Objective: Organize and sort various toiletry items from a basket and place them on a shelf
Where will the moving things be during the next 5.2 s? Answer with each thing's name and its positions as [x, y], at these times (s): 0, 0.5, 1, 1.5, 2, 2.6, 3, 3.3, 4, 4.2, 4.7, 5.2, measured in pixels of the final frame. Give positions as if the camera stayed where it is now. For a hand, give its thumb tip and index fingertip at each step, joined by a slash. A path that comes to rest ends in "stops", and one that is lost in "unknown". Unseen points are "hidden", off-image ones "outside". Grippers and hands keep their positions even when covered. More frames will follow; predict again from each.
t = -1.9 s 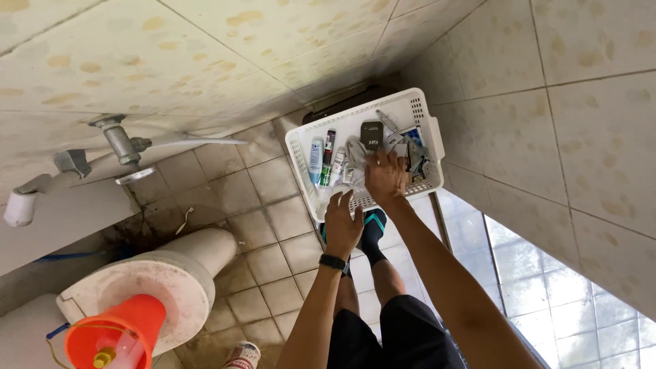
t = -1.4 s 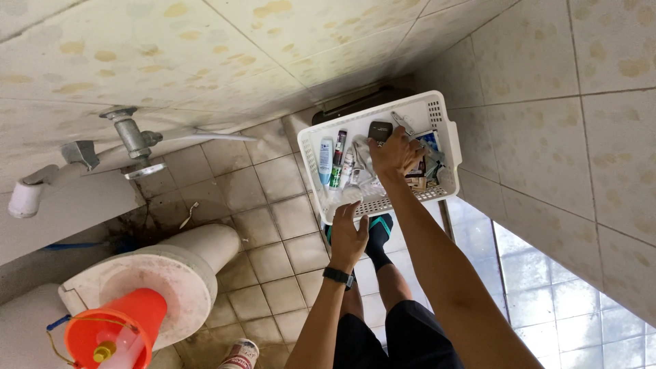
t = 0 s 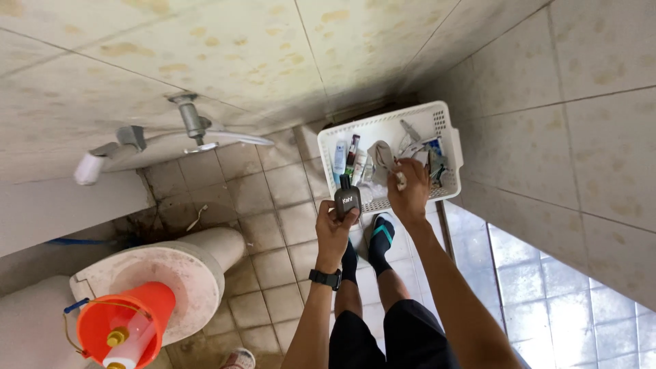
dark flat bottle with black cap: [347, 200] [392, 289] outside outside hidden hidden hidden hidden hidden outside outside hidden
grey wiping cloth: [383, 162] [407, 249] outside outside outside outside outside outside outside outside outside outside
left hand: [355, 208]/[346, 204] [398, 275]/[396, 246] outside outside outside outside outside outside outside outside outside outside
right hand: [394, 175]/[393, 172] [405, 249]/[420, 210] outside outside outside outside outside outside outside outside outside outside

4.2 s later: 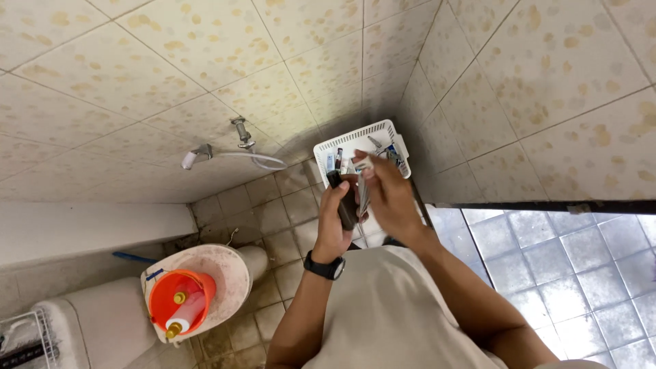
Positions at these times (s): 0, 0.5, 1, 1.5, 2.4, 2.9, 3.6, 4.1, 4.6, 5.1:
dark flat bottle with black cap: [343, 201] [344, 222] [347, 195] [353, 175] [324, 180] [323, 183] [332, 235] [287, 199] [291, 185] [319, 196]
grey wiping cloth: [363, 184] [339, 199] [361, 170] [367, 139] [350, 168] [349, 196] [330, 201] [307, 207] [314, 197] [330, 192]
left hand: [346, 181]/[356, 189] [317, 182]/[364, 207] [321, 153]/[372, 191] [329, 136]/[373, 167] [347, 169]/[333, 165] [322, 169]/[335, 155] [312, 194]/[335, 208] [274, 188]/[289, 194] [306, 197]/[298, 181] [321, 186]/[318, 173]
right hand: [367, 171]/[355, 161] [346, 191]/[331, 181] [352, 160]/[369, 171] [359, 141]/[378, 139] [349, 183]/[346, 165] [340, 194]/[336, 177] [319, 192]/[312, 195] [303, 227]/[309, 208] [305, 218]/[305, 190] [318, 201]/[314, 183]

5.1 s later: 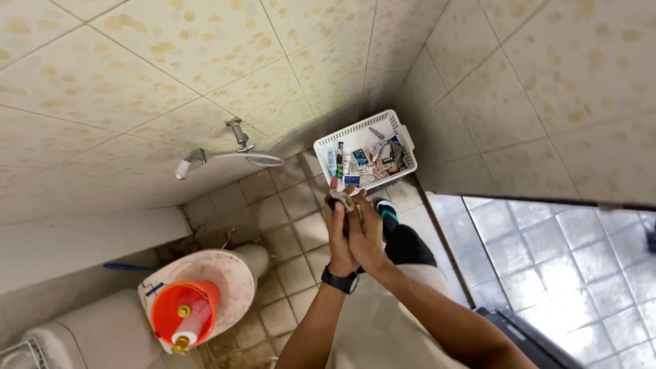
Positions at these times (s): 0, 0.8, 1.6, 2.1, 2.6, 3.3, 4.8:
dark flat bottle with black cap: [336, 208] [350, 177] outside outside outside outside outside
grey wiping cloth: [343, 199] [376, 171] [358, 166] [358, 166] hidden hidden hidden
left hand: [340, 199]/[332, 182] [344, 165]/[342, 162] outside/[245, 339] outside outside outside outside
right hand: [340, 218]/[334, 198] [372, 153]/[374, 157] outside outside outside outside outside

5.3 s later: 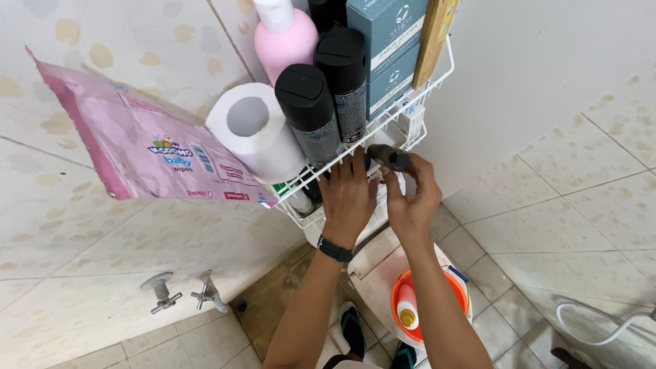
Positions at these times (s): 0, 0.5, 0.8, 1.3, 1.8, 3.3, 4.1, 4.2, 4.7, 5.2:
small jar with blue lid: [364, 161] [362, 159] [362, 163] [361, 164] [355, 169] stops
left hand: [373, 179]/[360, 148] [366, 168]/[353, 152] [362, 182]/[351, 160] [364, 174]/[353, 156] [352, 182]/[359, 173] [346, 207]/[357, 194] [358, 208]/[355, 203] [357, 208]/[356, 203] [361, 211]/[357, 202] [365, 221]/[362, 213]
right hand: [386, 166]/[402, 153] [381, 159]/[394, 145] [377, 159]/[389, 144] [377, 158]/[386, 141] [366, 158]/[365, 148] [369, 169]/[368, 161] [357, 171]/[359, 165] [357, 172]/[359, 164] [353, 175]/[359, 160] [364, 175]/[356, 171]

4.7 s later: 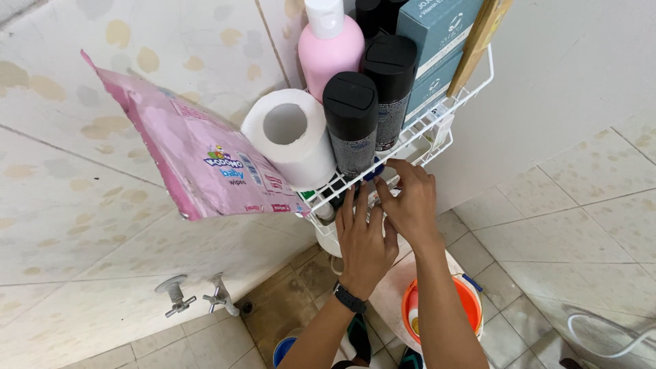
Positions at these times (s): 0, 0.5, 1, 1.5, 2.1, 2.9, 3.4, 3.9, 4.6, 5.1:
left hand: [385, 217]/[381, 208] [388, 228]/[386, 219] [385, 254]/[391, 243] outside outside outside outside outside outside outside
right hand: [376, 180]/[382, 165] [387, 181]/[379, 176] [406, 200]/[397, 191] outside outside outside outside outside outside outside

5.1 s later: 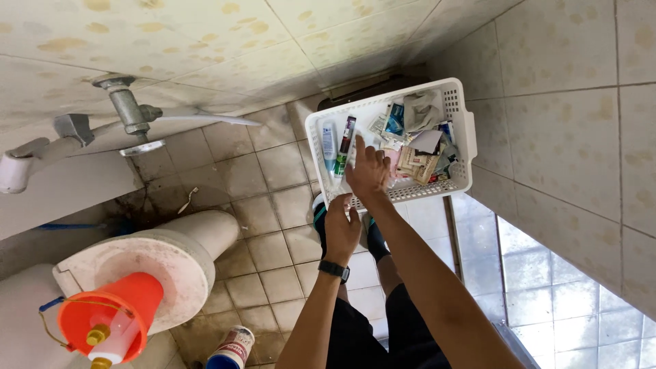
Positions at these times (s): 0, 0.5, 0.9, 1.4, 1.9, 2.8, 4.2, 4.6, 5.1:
grey wiping cloth: [421, 111] [421, 111] [421, 105] [401, 153] [415, 286] hidden outside hidden hidden
small white tube: [354, 152] [373, 167] [372, 175] [375, 182] [392, 266] hidden hidden hidden hidden
left hand: [352, 210]/[351, 195] [372, 188]/[368, 163] [376, 186]/[368, 173] [381, 194]/[379, 171] [388, 271]/[400, 302] unknown
right hand: [352, 164]/[357, 138] [375, 176]/[371, 171] [415, 124]/[427, 106] [412, 160]/[411, 166] [420, 294]/[423, 290] unknown

